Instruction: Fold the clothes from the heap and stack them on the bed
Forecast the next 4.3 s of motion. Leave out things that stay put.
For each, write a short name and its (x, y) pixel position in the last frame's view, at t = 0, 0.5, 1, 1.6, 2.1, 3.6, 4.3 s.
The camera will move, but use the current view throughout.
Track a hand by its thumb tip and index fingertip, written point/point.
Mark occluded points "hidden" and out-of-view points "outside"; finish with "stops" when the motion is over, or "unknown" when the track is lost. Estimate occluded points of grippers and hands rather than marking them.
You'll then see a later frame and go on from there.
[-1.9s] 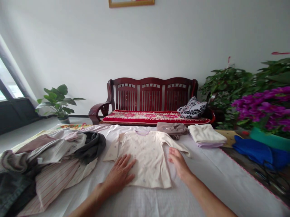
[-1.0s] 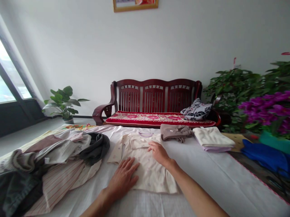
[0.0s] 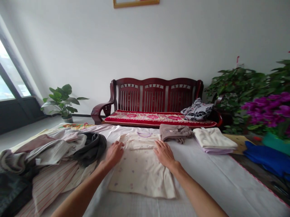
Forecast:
cream patterned baby shirt: (141, 164) (141, 164) (143, 164) (143, 164) (143, 162) (143, 143) (148, 142)
left hand: (122, 150)/(124, 147) (112, 146)/(112, 140) (141, 126)/(140, 124) (139, 150)/(140, 142) (108, 171)/(121, 171) (133, 138)/(130, 139) (141, 132)/(140, 132)
right hand: (155, 149)/(154, 142) (152, 154)/(150, 147) (154, 154)/(150, 148) (153, 153)/(151, 146) (176, 172)/(164, 173) (160, 148)/(156, 143) (153, 144)/(150, 141)

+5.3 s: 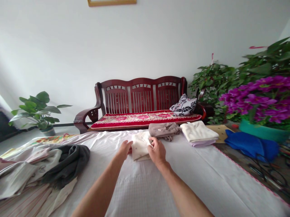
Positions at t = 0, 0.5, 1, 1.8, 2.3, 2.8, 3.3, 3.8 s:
cream patterned baby shirt: (141, 146) (143, 143) (166, 137) (197, 129) (196, 130) (198, 128) stops
white shirt with pink sleeves: (18, 157) (18, 157) (18, 157) (18, 157) (18, 157) (18, 157) (18, 157) outside
right hand: (151, 146)/(149, 140) (150, 139)/(149, 135) (170, 135)/(168, 132) (204, 126)/(211, 125) (191, 131)/(190, 128) (155, 158)/(153, 152) (152, 163)/(150, 158) (152, 163)/(150, 158)

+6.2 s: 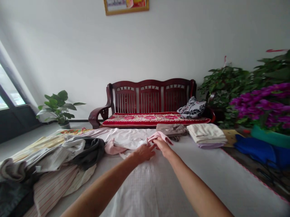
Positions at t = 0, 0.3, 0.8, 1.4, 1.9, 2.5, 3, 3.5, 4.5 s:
white shirt with pink sleeves: (134, 143) (130, 142) (135, 134) (134, 140) (138, 154) (140, 158) (137, 158) (137, 158) (144, 156)
dark gray garment: (91, 151) (91, 151) (91, 151) (91, 151) (91, 151) (91, 151) (88, 150) (85, 143) (88, 144)
right hand: (152, 141)/(151, 139) (156, 140)/(153, 138) (139, 149)/(148, 132) (179, 112)/(176, 115) (175, 103)/(174, 106) (152, 158)/(149, 149) (152, 164)/(149, 155) (154, 164)/(150, 156) (186, 145)/(189, 144)

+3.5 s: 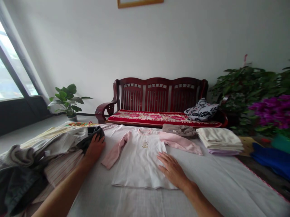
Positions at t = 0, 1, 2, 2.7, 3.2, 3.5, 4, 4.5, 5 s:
white shirt with pink sleeves: (142, 158) (149, 156) (147, 156) (149, 157) (146, 158) stops
left hand: (102, 145)/(106, 146) (145, 164)/(147, 154) (145, 165)/(147, 154) (143, 150)/(143, 140) (132, 141)/(135, 141) (113, 149)/(111, 150) (130, 122)/(129, 124) (145, 131)/(145, 131) (133, 145)/(136, 138)
right hand: (160, 166)/(156, 157) (196, 149)/(198, 149) (152, 129)/(152, 127) (166, 141)/(165, 135) (163, 145)/(161, 138) (167, 145)/(163, 142) (170, 146)/(166, 143) (170, 145)/(165, 140) (166, 147)/(161, 142)

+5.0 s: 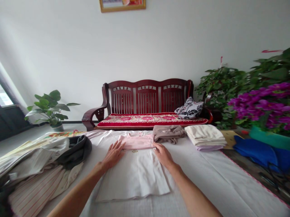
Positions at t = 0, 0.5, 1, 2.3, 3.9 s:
white shirt with pink sleeves: (135, 164) (135, 164) (136, 162) (135, 144) (148, 144)
left hand: (123, 151)/(125, 143) (98, 183)/(109, 185) (109, 167)/(111, 168) (120, 140)/(119, 139) (149, 133)/(149, 134)
right hand: (156, 150)/(152, 144) (168, 176)/(161, 178) (166, 177)/(159, 179) (155, 145)/(153, 140) (162, 139)/(160, 135)

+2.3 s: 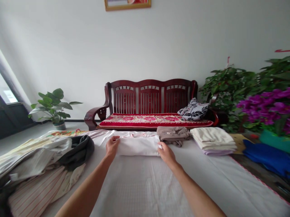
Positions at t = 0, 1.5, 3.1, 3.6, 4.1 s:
white shirt with pink sleeves: (138, 145) (153, 146) (189, 132) (219, 132) (217, 133)
left hand: (123, 141)/(122, 140) (154, 134)/(153, 135) (148, 158)/(145, 151) (148, 164)/(149, 161) (148, 165)/(150, 164)
right hand: (160, 147)/(158, 142) (168, 141)/(164, 138) (192, 129)/(191, 127) (218, 132)/(223, 132) (229, 137)/(231, 132)

